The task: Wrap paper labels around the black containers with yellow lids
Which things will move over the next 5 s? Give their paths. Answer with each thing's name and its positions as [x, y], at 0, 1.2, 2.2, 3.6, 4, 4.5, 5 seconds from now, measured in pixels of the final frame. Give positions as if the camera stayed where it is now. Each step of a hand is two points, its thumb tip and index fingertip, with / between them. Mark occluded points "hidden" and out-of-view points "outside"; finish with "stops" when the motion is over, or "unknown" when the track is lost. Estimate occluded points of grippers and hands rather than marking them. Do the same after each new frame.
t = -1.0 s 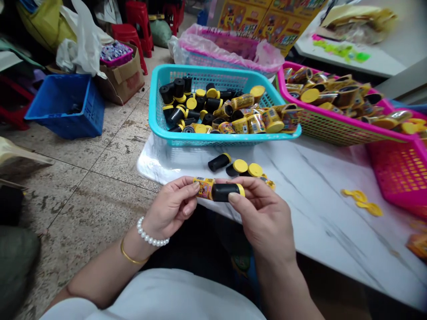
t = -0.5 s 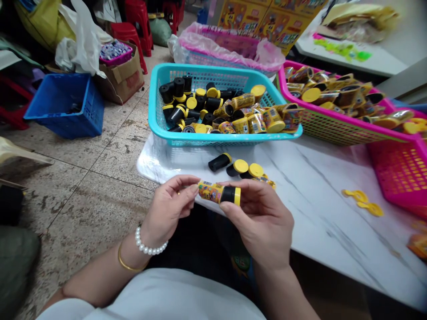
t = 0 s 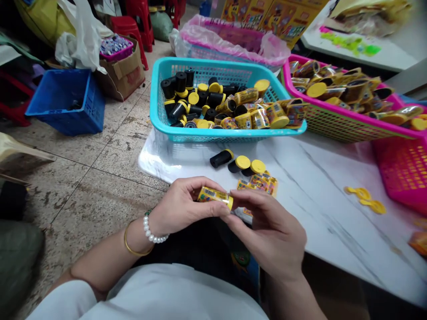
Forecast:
black container with yellow lid: [218, 198] [238, 191] hidden hidden hidden hidden hidden
yellow printed sleeve label: [213, 196] [235, 188] hidden hidden hidden hidden hidden
black container with yellow lid: [222, 158] [222, 158] [210, 173] stops
yellow printed sleeve label: hidden hidden [248, 187] [216, 212] [211, 217] [208, 215] [214, 203]
left hand: [233, 212]/[226, 195] [236, 162]/[234, 172] [203, 176]/[212, 162] [208, 200]/[204, 196] [212, 196]/[202, 204] [213, 200]/[209, 188] [209, 206]/[206, 206]
right hand: [225, 212]/[230, 193] [244, 195]/[239, 191] [247, 199]/[239, 193] [219, 200]/[225, 225] [232, 202]/[225, 205] [212, 207]/[213, 219] [222, 198]/[218, 206]

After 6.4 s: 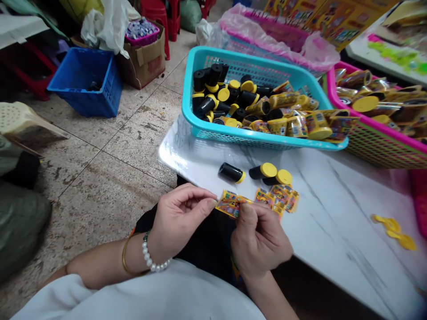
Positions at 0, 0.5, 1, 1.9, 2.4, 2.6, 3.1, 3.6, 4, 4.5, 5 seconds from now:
black container with yellow lid: [232, 172] [232, 172] [232, 172] [235, 187] [246, 198] [243, 201] [244, 206] [250, 212] [255, 213] [266, 214] [262, 216]
yellow printed sleeve label: [232, 204] [229, 204] [215, 201] [211, 180] [226, 188] [229, 190] [230, 189] [230, 191] [243, 188] [252, 195] [252, 198]
left hand: [215, 200]/[219, 201] [218, 201]/[221, 198] [217, 200]/[211, 199] [217, 179]/[205, 179] [232, 184]/[217, 186] [236, 184]/[224, 188] [239, 179]/[224, 184] [252, 212]/[239, 193] [263, 217]/[252, 202] [277, 208]/[258, 208] [264, 190]/[244, 187]
right hand: [241, 206]/[235, 213] [236, 205]/[233, 214] [233, 189]/[235, 175] [238, 193]/[242, 178] [248, 203]/[250, 190] [246, 203]/[244, 192] [243, 209]/[244, 190] [246, 218]/[261, 203] [254, 221]/[276, 208] [264, 221]/[280, 208] [258, 225]/[276, 209]

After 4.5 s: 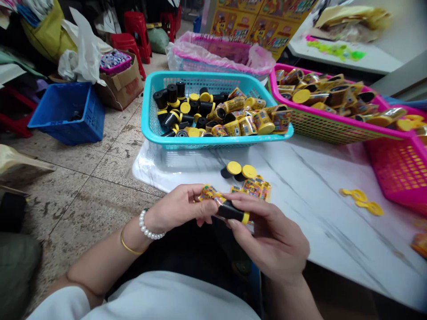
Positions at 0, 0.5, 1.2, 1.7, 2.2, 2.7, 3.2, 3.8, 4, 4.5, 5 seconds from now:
black container with yellow lid: [233, 212] [232, 213] [236, 221] [230, 218] [230, 207] [240, 208] [223, 203] [222, 201] [223, 199] [302, 156] [314, 136]
yellow printed sleeve label: [211, 196] [214, 199] [214, 215] [210, 207] [211, 199] [227, 203] [218, 202] [217, 201] [219, 198] [287, 157] [300, 139]
left hand: [225, 205]/[222, 207] [218, 190]/[209, 190] [219, 213]/[205, 225] [216, 214]/[200, 205] [232, 216]/[223, 200] [243, 216]/[229, 198] [241, 216]/[234, 203] [226, 212]/[225, 197] [229, 206]/[226, 197] [308, 173]/[299, 151] [323, 147]/[299, 141]
right hand: [231, 219]/[234, 204] [228, 223]/[233, 206] [231, 227]/[239, 210] [224, 228]/[230, 219] [224, 215]/[231, 206] [229, 214]/[241, 197] [227, 216]/[233, 206] [228, 206]/[228, 199] [233, 205]/[228, 190] [285, 179]/[314, 151] [361, 143]/[328, 126]

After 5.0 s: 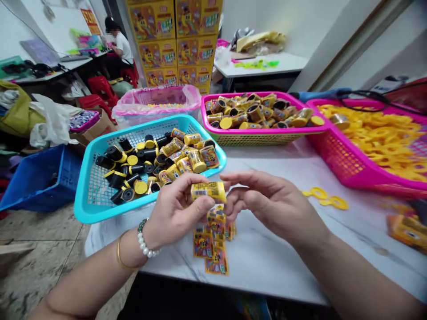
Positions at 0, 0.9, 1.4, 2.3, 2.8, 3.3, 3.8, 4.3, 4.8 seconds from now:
black container with yellow lid: [209, 192] [232, 191] hidden hidden hidden hidden hidden hidden hidden
yellow printed sleeve label: [206, 192] [231, 190] hidden hidden hidden hidden hidden hidden hidden
black container with yellow lid: hidden [186, 213] [187, 218] [170, 225] [166, 230] stops
yellow printed sleeve label: hidden hidden hidden hidden [199, 240] [196, 262] [192, 243] [188, 294] [170, 285]
left hand: [218, 203]/[211, 190] [195, 226]/[193, 207] [192, 227]/[193, 208] [172, 235]/[167, 210] unknown
right hand: [238, 198]/[220, 178] [225, 193]/[218, 190] [202, 169]/[202, 137] [214, 239]/[209, 234] [202, 236]/[202, 247] [201, 266]/[201, 268] [196, 250]/[201, 254] [197, 290]/[202, 318] [170, 287]/[173, 307]

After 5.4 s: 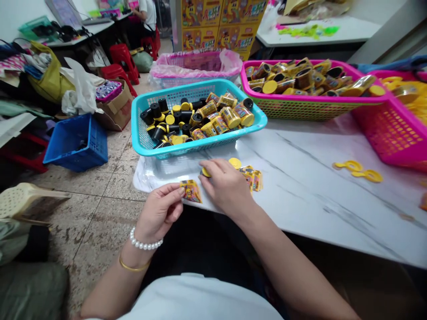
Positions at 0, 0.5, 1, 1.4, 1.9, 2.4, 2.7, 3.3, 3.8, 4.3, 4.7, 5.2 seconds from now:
black container with yellow lid: [206, 172] [220, 180] [216, 188] [213, 194] [207, 195] [203, 195] [205, 197] [217, 189] [221, 186] [238, 180] [256, 95] hidden
yellow printed sleeve label: [191, 190] [198, 186] [197, 186] [197, 188] [191, 189] [199, 193] [201, 195] [214, 187] [219, 185] [235, 177] [254, 94] hidden
left hand: [189, 188]/[186, 189] [197, 186]/[193, 191] [195, 181]/[189, 188] [194, 182]/[192, 189] [205, 201]/[201, 187] [219, 211]/[212, 193] [214, 192]/[212, 193] [225, 181]/[217, 188] [230, 188]/[221, 185] [249, 169]/[244, 177] [224, 175]/[217, 171] [239, 173]/[230, 159]
right hand: [203, 174]/[200, 163] [215, 181]/[215, 169] [212, 192]/[216, 178] [206, 199]/[213, 184] [210, 205]/[208, 187] [216, 205]/[211, 196] [216, 206]/[212, 196] [226, 195]/[225, 182] [229, 188]/[224, 180] [248, 190]/[241, 177] [258, 107]/[252, 96] [235, 95]/[228, 87]

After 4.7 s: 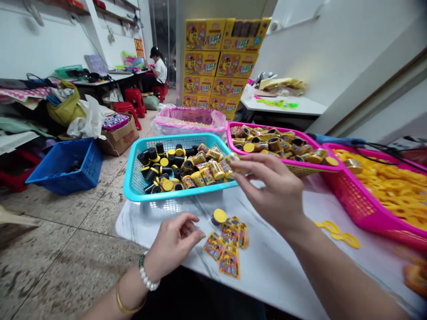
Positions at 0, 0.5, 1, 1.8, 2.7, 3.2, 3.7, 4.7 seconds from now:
black container with yellow lid: [218, 218] [216, 217] [215, 222] [215, 222] [211, 219] [218, 225] [210, 229] [195, 231]
yellow printed sleeve label: hidden hidden [218, 241] [216, 253] [188, 240] [189, 221] [194, 225] [192, 229]
left hand: [207, 228]/[201, 221] [222, 224]/[215, 207] [211, 242]/[210, 240] [198, 246]/[203, 262] [186, 236]/[184, 240] [189, 221]/[186, 224] [195, 221]/[195, 227] [207, 248]/[196, 234]
right hand: [234, 171]/[229, 163] [219, 153]/[213, 145] [226, 240]/[222, 238] [223, 249]/[220, 271] [213, 221]/[208, 213] [217, 225]/[216, 216] [205, 230]/[212, 222] [210, 239]/[203, 226]

